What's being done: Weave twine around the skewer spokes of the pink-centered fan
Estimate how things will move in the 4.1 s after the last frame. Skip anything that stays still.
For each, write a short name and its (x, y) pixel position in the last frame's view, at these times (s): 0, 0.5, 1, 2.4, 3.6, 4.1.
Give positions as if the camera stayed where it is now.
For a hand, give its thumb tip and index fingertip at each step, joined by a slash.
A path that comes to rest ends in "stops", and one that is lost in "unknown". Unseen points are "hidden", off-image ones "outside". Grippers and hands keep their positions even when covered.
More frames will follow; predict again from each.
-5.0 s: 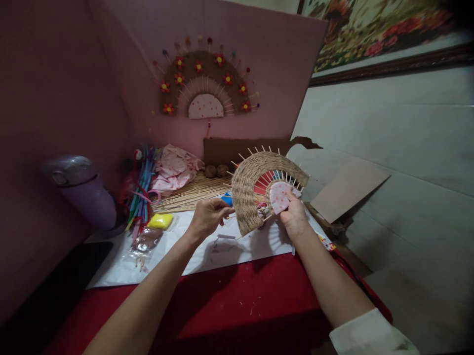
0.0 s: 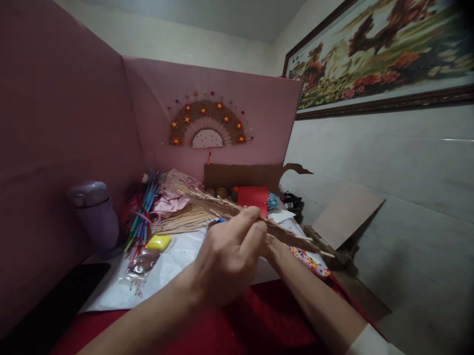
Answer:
woven twine fan with pink center: (256, 219) (264, 271) (221, 215) (209, 226) (204, 230) (203, 229)
left hand: (261, 235)/(269, 236) outside (271, 196)/(279, 202) (242, 192)/(242, 189) (251, 202)/(257, 204) (258, 204)/(262, 206)

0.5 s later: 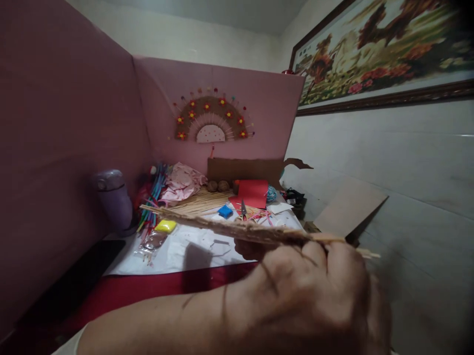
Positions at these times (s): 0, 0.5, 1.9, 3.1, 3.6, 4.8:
woven twine fan with pink center: (248, 233) (219, 197) (210, 211) (205, 214) (204, 213) (207, 210)
floral-patterned hot glue gun: (298, 242) (298, 242) (298, 242) hidden hidden (293, 233)
left hand: (361, 279)/(351, 296) (263, 183)/(270, 187) (240, 182)/(241, 180) (248, 191)/(254, 193) (254, 193)/(258, 194) (254, 194)/(256, 196)

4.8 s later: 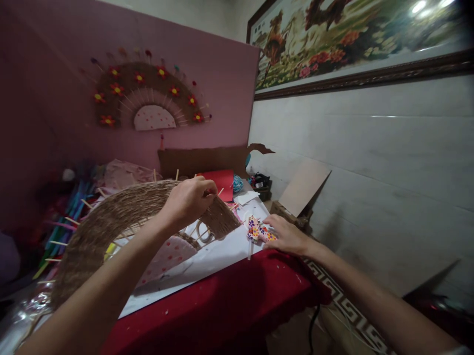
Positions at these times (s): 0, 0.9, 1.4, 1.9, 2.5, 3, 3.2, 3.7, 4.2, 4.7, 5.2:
woven twine fan with pink center: (144, 232) (137, 237) (135, 241) (135, 243) (143, 244) (145, 243) (147, 243) (150, 241) stops
floral-patterned hot glue gun: (259, 232) (263, 224) (266, 223) (265, 218) (281, 207) (259, 205) (255, 204) stops
left hand: (211, 196)/(215, 197) (210, 200)/(214, 201) (211, 203)/(215, 203) (212, 208)/(217, 209) (217, 212)/(221, 214) (218, 214)/(220, 217) stops
right hand: (264, 246)/(262, 226) (266, 235)/(270, 226) (269, 230)/(271, 225) (265, 223)/(261, 215) (279, 212)/(283, 222) (259, 210)/(265, 229) (253, 210)/(261, 228) (245, 210)/(252, 223) (245, 210)/(253, 223) (244, 210)/(255, 223) (245, 213)/(258, 225)

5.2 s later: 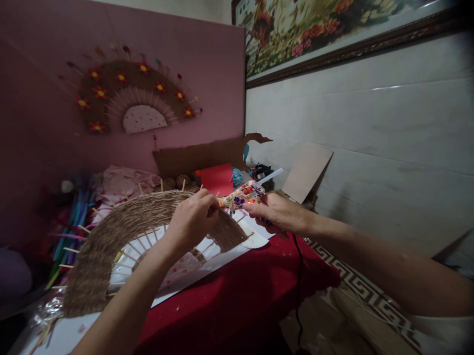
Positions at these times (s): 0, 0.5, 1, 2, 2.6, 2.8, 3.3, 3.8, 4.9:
woven twine fan with pink center: (151, 243) (151, 242) (150, 243) (149, 244) (147, 245) (143, 243) (138, 244) (137, 243) (133, 239)
floral-patterned hot glue gun: (248, 196) (247, 196) (246, 198) (249, 199) (294, 187) (266, 220) (269, 223) (259, 234) (258, 236)
left hand: (213, 210)/(217, 211) (214, 210)/(218, 211) (213, 210)/(217, 211) (214, 209)/(217, 211) (211, 208)/(214, 209) (207, 204)/(211, 206) (206, 203)/(208, 205) (203, 203)/(206, 204) (197, 200)/(202, 202)
right hand: (243, 205)/(258, 216) (242, 206)/(255, 213) (242, 206)/(256, 214) (249, 205)/(261, 216) (289, 194)/(294, 207) (263, 227)/(270, 233) (268, 228)/(277, 232) (264, 223)/(267, 221) (192, 142)/(194, 145)

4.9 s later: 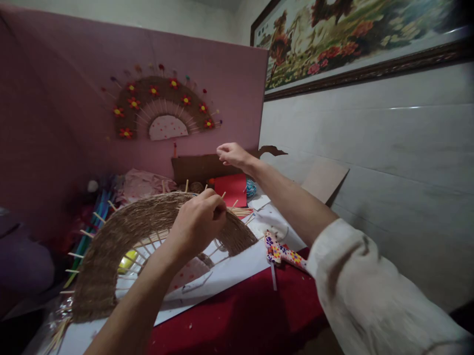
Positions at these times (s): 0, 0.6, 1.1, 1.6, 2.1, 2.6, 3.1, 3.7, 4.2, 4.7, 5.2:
left hand: (220, 212)/(224, 214) (222, 211)/(225, 212) (221, 210)/(223, 212) (221, 210)/(227, 210) (223, 210)/(230, 210) (226, 214)/(235, 211) (226, 213)/(235, 206) (225, 212)/(232, 209) (224, 213)/(231, 201) (220, 213)/(225, 204) (219, 214)/(225, 204)
right hand: (215, 152)/(217, 155) (233, 217)/(235, 217) (230, 214)/(234, 216) (232, 212)/(235, 215) (233, 211)/(238, 216) (237, 212)/(241, 216) (234, 212)/(239, 215) (240, 219)/(236, 212) (248, 208)/(245, 191) (253, 218)/(234, 199) (255, 214)/(236, 196)

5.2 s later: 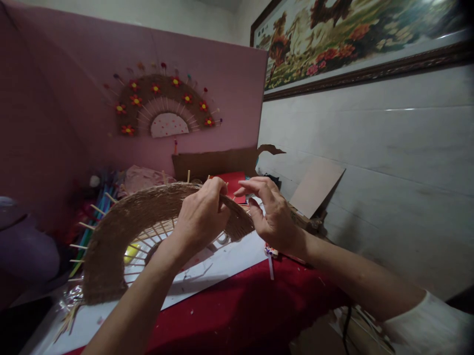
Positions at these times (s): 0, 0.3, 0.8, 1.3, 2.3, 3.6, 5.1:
woven twine fan with pink center: (164, 234) (165, 234) (164, 234) (163, 235) (165, 235) (167, 219) (205, 180)
left hand: (219, 205)/(225, 196) (220, 206)/(225, 197) (220, 206)/(226, 199) (219, 207)/(226, 200) (219, 206)/(226, 199) (212, 190)/(217, 184) unknown
right hand: (253, 205)/(236, 187) (252, 206)/(235, 188) (251, 205)/(235, 190) (252, 205)/(236, 191) (264, 202)/(257, 184) (211, 266)/(216, 250) (208, 202)/(213, 205)

